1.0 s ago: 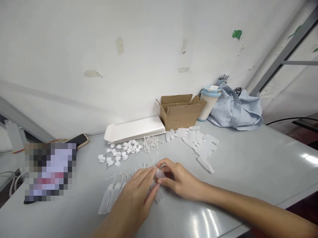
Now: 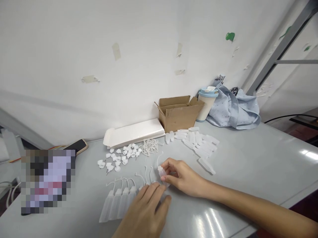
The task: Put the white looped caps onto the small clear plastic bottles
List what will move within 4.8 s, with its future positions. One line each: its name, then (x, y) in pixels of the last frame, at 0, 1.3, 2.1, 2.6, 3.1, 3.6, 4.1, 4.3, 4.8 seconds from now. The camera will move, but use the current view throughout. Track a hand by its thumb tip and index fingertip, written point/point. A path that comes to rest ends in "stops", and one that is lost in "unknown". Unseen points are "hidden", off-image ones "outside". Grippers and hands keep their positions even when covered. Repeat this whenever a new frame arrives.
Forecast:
clear plastic bottle with looped cap: (163, 175) (164, 184) (163, 189) stops
small clear plastic bottle: (206, 166) (206, 166) (206, 166) (206, 166) (210, 161) (207, 160) (193, 161) (172, 166) (156, 181)
white looped cap: hidden hidden hidden hidden hidden (130, 137) (126, 161) (138, 175) (148, 184)
left hand: (161, 205)/(170, 199) (158, 196)/(158, 174) (154, 200)/(156, 172) (140, 165)/(141, 160) (147, 154)/(147, 159) (132, 137)/(131, 139) (127, 160)/(127, 161) (139, 173)/(139, 178) (148, 183)/(149, 192)
right hand: (162, 178)/(162, 173) (164, 181)/(165, 183) (163, 182)/(163, 185) (200, 163)/(199, 164) (210, 165)/(206, 160) (210, 164)/(204, 163) (196, 165)/(195, 164) (177, 169)/(175, 164) (166, 184)/(165, 175)

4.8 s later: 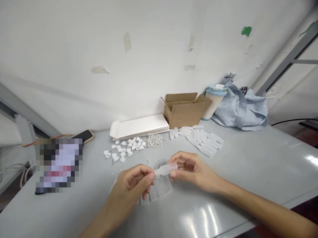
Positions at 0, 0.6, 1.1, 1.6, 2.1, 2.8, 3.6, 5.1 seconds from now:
small clear plastic bottle: (167, 170) (168, 175) (169, 183) (172, 174) (193, 155) (188, 163) (181, 169) (174, 181)
white looped cap: (154, 175) (157, 179) (159, 181) (164, 171) (184, 146) (181, 152) (176, 160) hidden
left hand: (154, 174)/(154, 183) (158, 177)/(158, 179) (161, 185)/(164, 183) (167, 174)/(168, 171) (168, 172)/(174, 160) (176, 168)/(183, 160) (171, 175)/(178, 161) (175, 179)/(176, 167)
right hand: (171, 176)/(170, 167) (169, 181)/(166, 176) (167, 192)/(167, 191) (170, 178)/(163, 168) (183, 144)/(178, 154) (181, 151)/(172, 161) (174, 158)/(170, 165) (174, 145)/(173, 148)

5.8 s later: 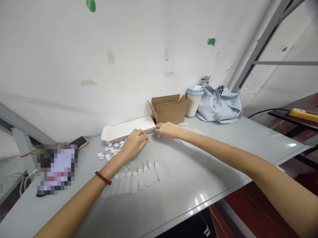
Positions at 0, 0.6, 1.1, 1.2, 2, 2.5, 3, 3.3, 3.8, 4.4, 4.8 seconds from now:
small clear plastic bottle: (158, 134) (156, 133) (153, 133) (152, 135) (156, 147) (159, 147) (160, 144) (161, 146) (164, 146) (166, 168) (165, 171)
white looped cap: (149, 138) (140, 134) (142, 132) (141, 134) (151, 146) (156, 146) (157, 142) (158, 141) (161, 141) (161, 149) (161, 154)
left hand: (147, 140)/(148, 142) (142, 135)/(140, 136) (143, 134)/(141, 136) (142, 133)/(141, 136) (151, 146)/(152, 149) (153, 147)/(157, 147) (154, 148)/(160, 144) (157, 148)/(160, 142) (163, 152)/(163, 138) (165, 173)/(169, 162) (163, 176)/(167, 166)
right hand: (162, 133)/(158, 133) (158, 132)/(157, 133) (155, 136)/(154, 134) (154, 138)/(152, 135) (158, 152)/(154, 143) (161, 151)/(153, 144) (161, 145)/(157, 141) (163, 144)/(159, 143) (165, 144)/(161, 140) (174, 134)/(175, 137) (186, 133)/(186, 136)

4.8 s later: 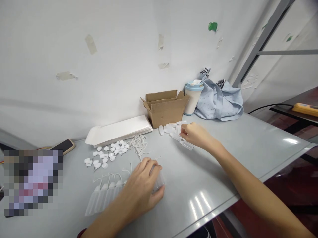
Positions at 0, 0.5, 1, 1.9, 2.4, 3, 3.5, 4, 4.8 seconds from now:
white looped cap: (156, 159) (156, 167) stops
small clear plastic bottle: (186, 144) (186, 145) (179, 146) (159, 149) (159, 152) (162, 148) (163, 154) (166, 172) hidden
white looped cap: hidden hidden (145, 147) (148, 143) (154, 151) (158, 145) (161, 151) (164, 163) hidden
row of capped clear bottles: (113, 195) (113, 195) (113, 195) (113, 195) (113, 195) (113, 195) (113, 195) (113, 195) (121, 195)
left hand: (158, 184)/(163, 173) (146, 164)/(150, 157) (144, 152)/(148, 151) (150, 143)/(151, 145) (157, 150)/(157, 149) (153, 152)/(153, 146) (163, 161)/(163, 150) (164, 178)/(166, 169) (130, 208)/(134, 181)
right hand: (184, 133)/(184, 136) (184, 143)/(186, 141) (182, 150)/(185, 149) (158, 154)/(156, 149) (157, 157)/(157, 152) (159, 152)/(158, 146) (160, 156)/(163, 156) (167, 166)/(169, 171) (155, 208)/(141, 182)

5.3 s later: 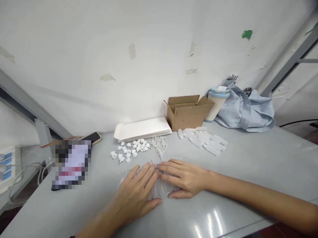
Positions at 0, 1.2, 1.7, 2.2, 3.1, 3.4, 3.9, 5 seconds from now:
row of capped clear bottles: (154, 187) (148, 184) (147, 181) (136, 177) stops
small clear plastic bottle: hidden hidden hidden (189, 136) (190, 140) (173, 168) (178, 174) (186, 165)
white looped cap: hidden hidden hidden (160, 149) (150, 150) (159, 166) (168, 174) (182, 157)
left hand: (161, 198)/(159, 173) (150, 198)/(144, 175) (150, 191)/(145, 173) (155, 151)/(159, 150) (151, 148)/(149, 150) (161, 161)/(158, 163) (170, 173)/(168, 171) (185, 173)/(189, 158)
right hand: (170, 199)/(159, 176) (164, 206)/(155, 177) (158, 194)/(156, 169) (191, 138)/(188, 137) (194, 143)/(190, 142) (178, 172)/(170, 163) (178, 181)/(171, 167) (183, 166)/(184, 158)

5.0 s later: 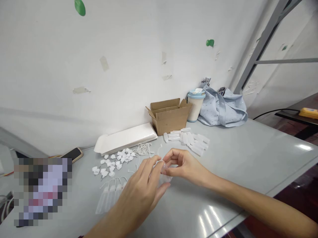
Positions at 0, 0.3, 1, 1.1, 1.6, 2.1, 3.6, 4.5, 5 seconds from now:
small clear plastic bottle: (165, 171) (169, 163) (175, 168) (175, 169) (174, 171) (174, 171) hidden hidden hidden
white looped cap: (162, 163) (166, 156) (168, 160) (169, 160) (170, 163) (170, 163) hidden hidden hidden
small clear plastic bottle: hidden hidden hidden hidden hidden (190, 139) (165, 172) (156, 176) (157, 178)
white looped cap: hidden hidden hidden hidden hidden (148, 154) (151, 175) stops
left hand: (165, 180)/(168, 164) (169, 172)/(173, 158) (174, 173)/(175, 167) (174, 174)/(175, 168) (155, 159)/(156, 155) (148, 157)/(149, 157) (151, 174)/(151, 176) (152, 179)/(151, 178) (152, 179)/(151, 178)
right hand: (163, 172)/(164, 164) (167, 162)/(167, 160) (176, 166)/(177, 168) (175, 167)/(176, 168) (181, 145)/(182, 148) (189, 137)/(189, 140) (165, 179)/(158, 171) (167, 177)/(154, 171) (170, 181)/(152, 174)

